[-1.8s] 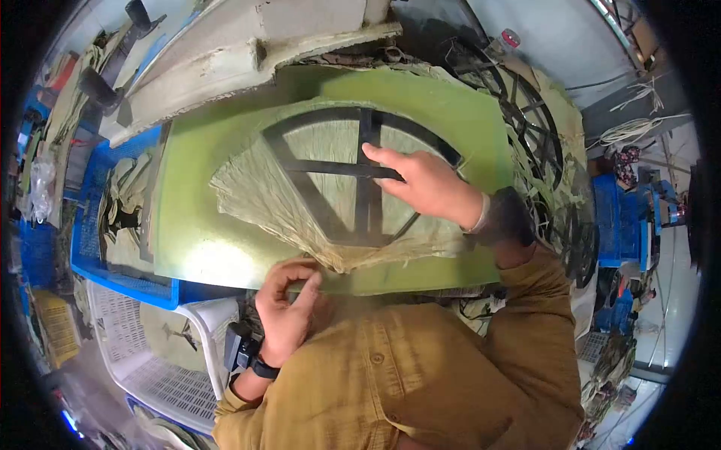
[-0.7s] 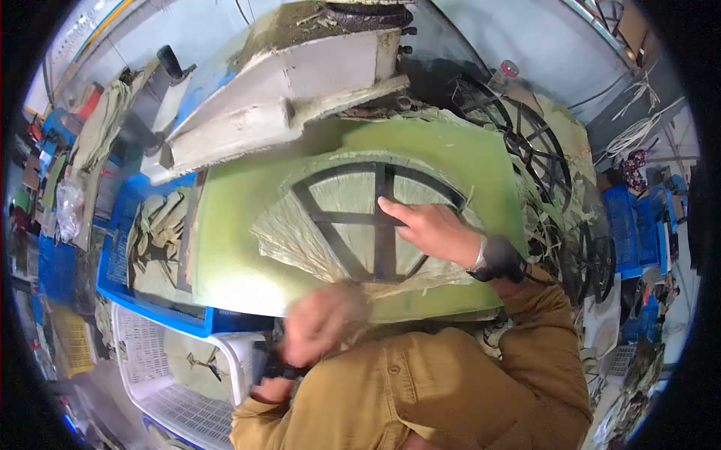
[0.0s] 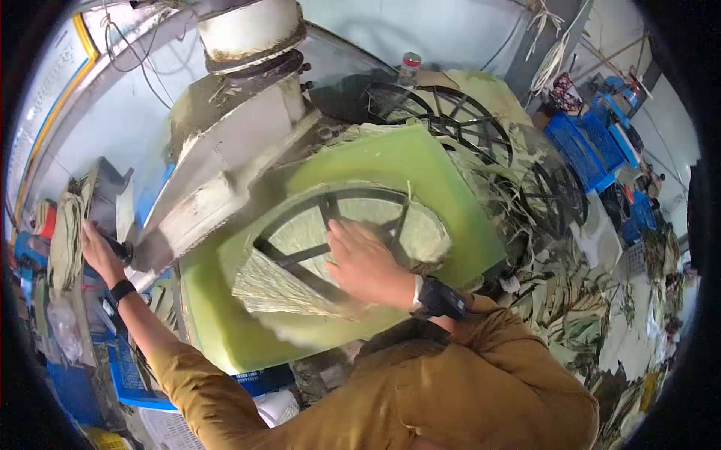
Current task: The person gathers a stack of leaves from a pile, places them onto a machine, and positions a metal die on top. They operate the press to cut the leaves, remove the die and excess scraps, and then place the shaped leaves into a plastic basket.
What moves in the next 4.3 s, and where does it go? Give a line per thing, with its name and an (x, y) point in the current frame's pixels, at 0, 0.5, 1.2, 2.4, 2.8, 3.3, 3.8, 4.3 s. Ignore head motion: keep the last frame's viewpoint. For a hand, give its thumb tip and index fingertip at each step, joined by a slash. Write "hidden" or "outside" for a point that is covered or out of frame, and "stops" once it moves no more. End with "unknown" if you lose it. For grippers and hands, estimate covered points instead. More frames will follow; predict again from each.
fan-shaped metal die: (335, 245) (355, 228) hidden (336, 242) (336, 242) (336, 242) (336, 242) (332, 252)
blue and white press swing arm: (214, 180) (238, 214) (317, 215) (273, 230) (208, 151) stops
stack of dried leaves: (315, 250) (315, 250) (315, 250) (315, 250) (315, 250) (315, 250) (315, 250) (353, 259)
leaf trimming scraps: hidden hidden hidden hidden hidden (280, 265) (587, 201) hidden
left hand: (85, 222)/(95, 221) (163, 330)/(165, 325) (256, 361)/(270, 339) (143, 344)/(157, 326) (255, 345)/(253, 333) (276, 279)/(264, 264) (335, 283)/(314, 268) (333, 311)/(332, 302)
right hand: (332, 265)/(337, 233) (350, 256)/(349, 234) (472, 254)/(453, 273) (336, 361)/(312, 335) (343, 330)/(338, 273) (348, 318)/(343, 283) (578, 253)/(586, 250) (484, 249)/(489, 230)

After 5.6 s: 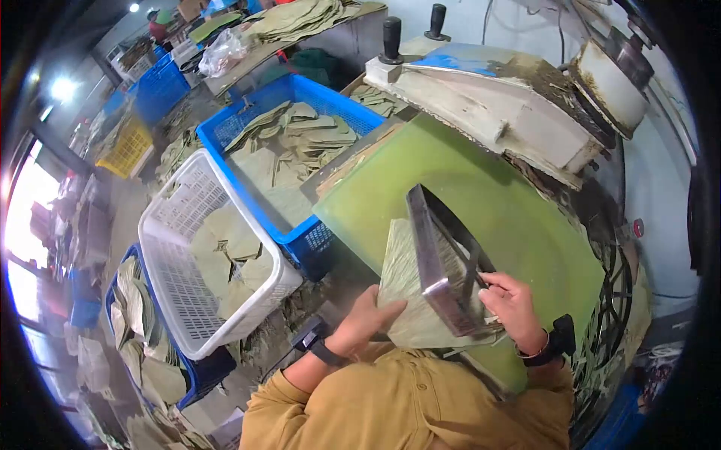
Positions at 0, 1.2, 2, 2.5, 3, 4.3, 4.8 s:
fan-shaped metal die: (448, 261) (492, 238) (485, 236) (482, 247) stops
stack of dried leaves: (415, 295) (303, 184) (303, 198) (303, 198) hidden hidden hidden
left hand: (400, 302)/(392, 294) (302, 174)/(305, 170) (316, 146)/(319, 145) unknown
right hand: (483, 294)/(480, 275) (489, 258)/(498, 259) (489, 260)/(499, 257) (431, 295)/(430, 282) outside unknown

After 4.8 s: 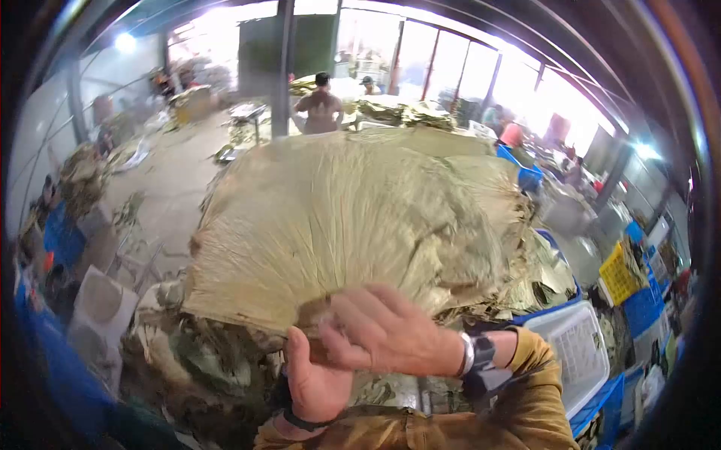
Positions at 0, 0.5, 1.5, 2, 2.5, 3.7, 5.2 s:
stack of dried leaves: (338, 231) (584, 277) (270, 161) (423, 181) (636, 298) hidden hidden
left hand: (289, 328)/(326, 293) (575, 321)/(574, 310) (206, 328)/(182, 305) (399, 292)/(365, 268) (594, 338)/(586, 310) unknown
right hand: (353, 339)/(328, 323) (556, 367)/(561, 344) (338, 285)/(332, 278) (614, 208)/(623, 190) (607, 369)/(620, 347) unknown

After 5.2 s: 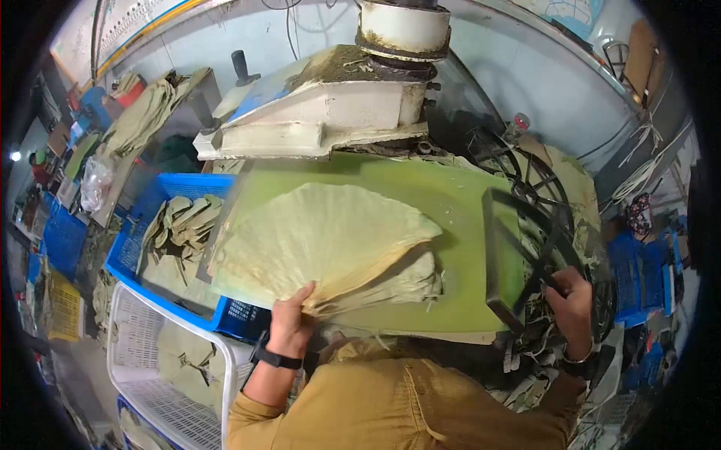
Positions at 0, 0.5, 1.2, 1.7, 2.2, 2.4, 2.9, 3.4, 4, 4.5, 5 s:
fan-shaped metal die: (527, 259) (381, 223) (371, 232) (370, 228) (375, 230) (372, 229) (373, 230) (366, 231) (374, 224) (367, 231) (367, 234)
small rectangular metal die: hidden hidden hidden hidden hidden hidden (521, 190) (523, 176) (446, 250) (443, 251) (442, 255)
stack of dried leaves: (327, 247) (355, 240) (350, 246) (394, 232) (383, 253) stops
left hand: (312, 284)/(314, 282) (355, 273)/(354, 272) (322, 304)/(324, 305) (366, 310)/(373, 294) (371, 314)/(374, 296) (366, 310)/(373, 297) (362, 307)/(365, 305) (361, 308)/(369, 301) (293, 224)/(278, 206) (309, 225)/(309, 219) (301, 224)/(293, 205)
right hand: (546, 289)/(552, 279) (393, 228)/(379, 197) (381, 237)/(366, 208) (382, 241)/(376, 216) (503, 227)/(501, 220) (474, 215)/(472, 207) (528, 191)/(529, 192) (529, 181)/(532, 181) (455, 258)/(459, 246) (434, 286)/(445, 278) (431, 290)/(442, 282)

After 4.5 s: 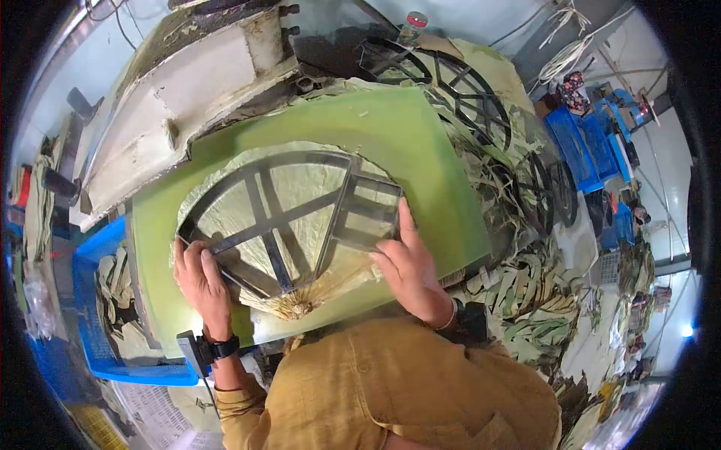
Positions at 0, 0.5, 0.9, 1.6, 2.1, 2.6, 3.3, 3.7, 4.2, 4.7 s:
fan-shaped metal die: (266, 227) (271, 225) (281, 216) stops
blue and white press swing arm: (175, 112) (175, 112) (185, 113) (188, 163) (260, 180) (277, 175) (231, 178) (167, 115) stops
leaf trimming scraps: hidden hidden hidden hidden hidden hidden hidden hidden (220, 290) (328, 265)
left hand: (203, 253)/(200, 244) (194, 257)/(177, 238) (45, 166)/(52, 162) (44, 283)/(42, 271) (135, 372)/(152, 355) (178, 361)/(192, 347) (84, 333)/(101, 314) (170, 348)/(168, 335) (190, 260)/(194, 261) (248, 226)/(273, 217)
right hand: (374, 260)/(383, 245) (372, 263)/(381, 249) (394, 296)/(398, 278) (373, 362)/(372, 351) (433, 342)/(396, 343) (427, 300)/(403, 306) (279, 396)/(252, 368) (277, 342)/(270, 294) (268, 335)/(261, 286) (311, 293)/(291, 286)

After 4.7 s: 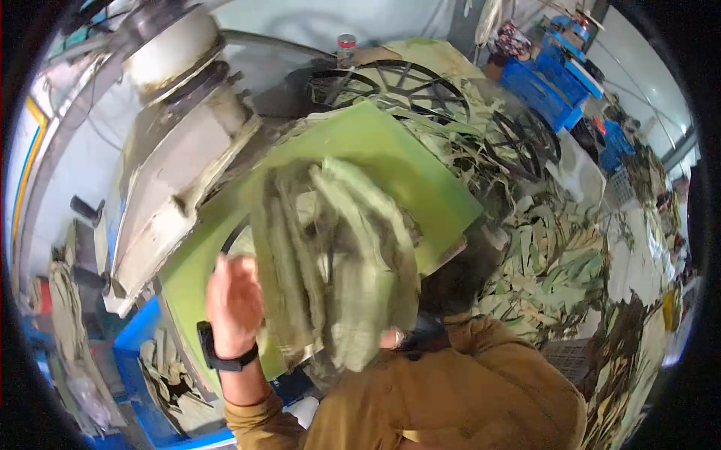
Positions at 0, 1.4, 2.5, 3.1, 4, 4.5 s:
fan-shaped metal die: (234, 236) (234, 236) (274, 266) (263, 285) (256, 216) (252, 214)
small rectangular metal die: hidden (356, 215) (351, 138) (360, 145) stops
stack of dried leaves: (292, 252) (292, 252) (292, 252) (240, 290) (290, 380) (291, 382)
left hand: (255, 247)/(274, 239) (385, 246)/(377, 232) (301, 324)/(290, 322) (300, 351)/(247, 312) (295, 422)/(287, 413) (298, 421)/(292, 410)
right hand: (328, 297)/(309, 296) (445, 183)/(436, 171) (331, 175)/(331, 157) (273, 290)/(268, 275) (282, 209)/(274, 198) (365, 220)/(337, 221)

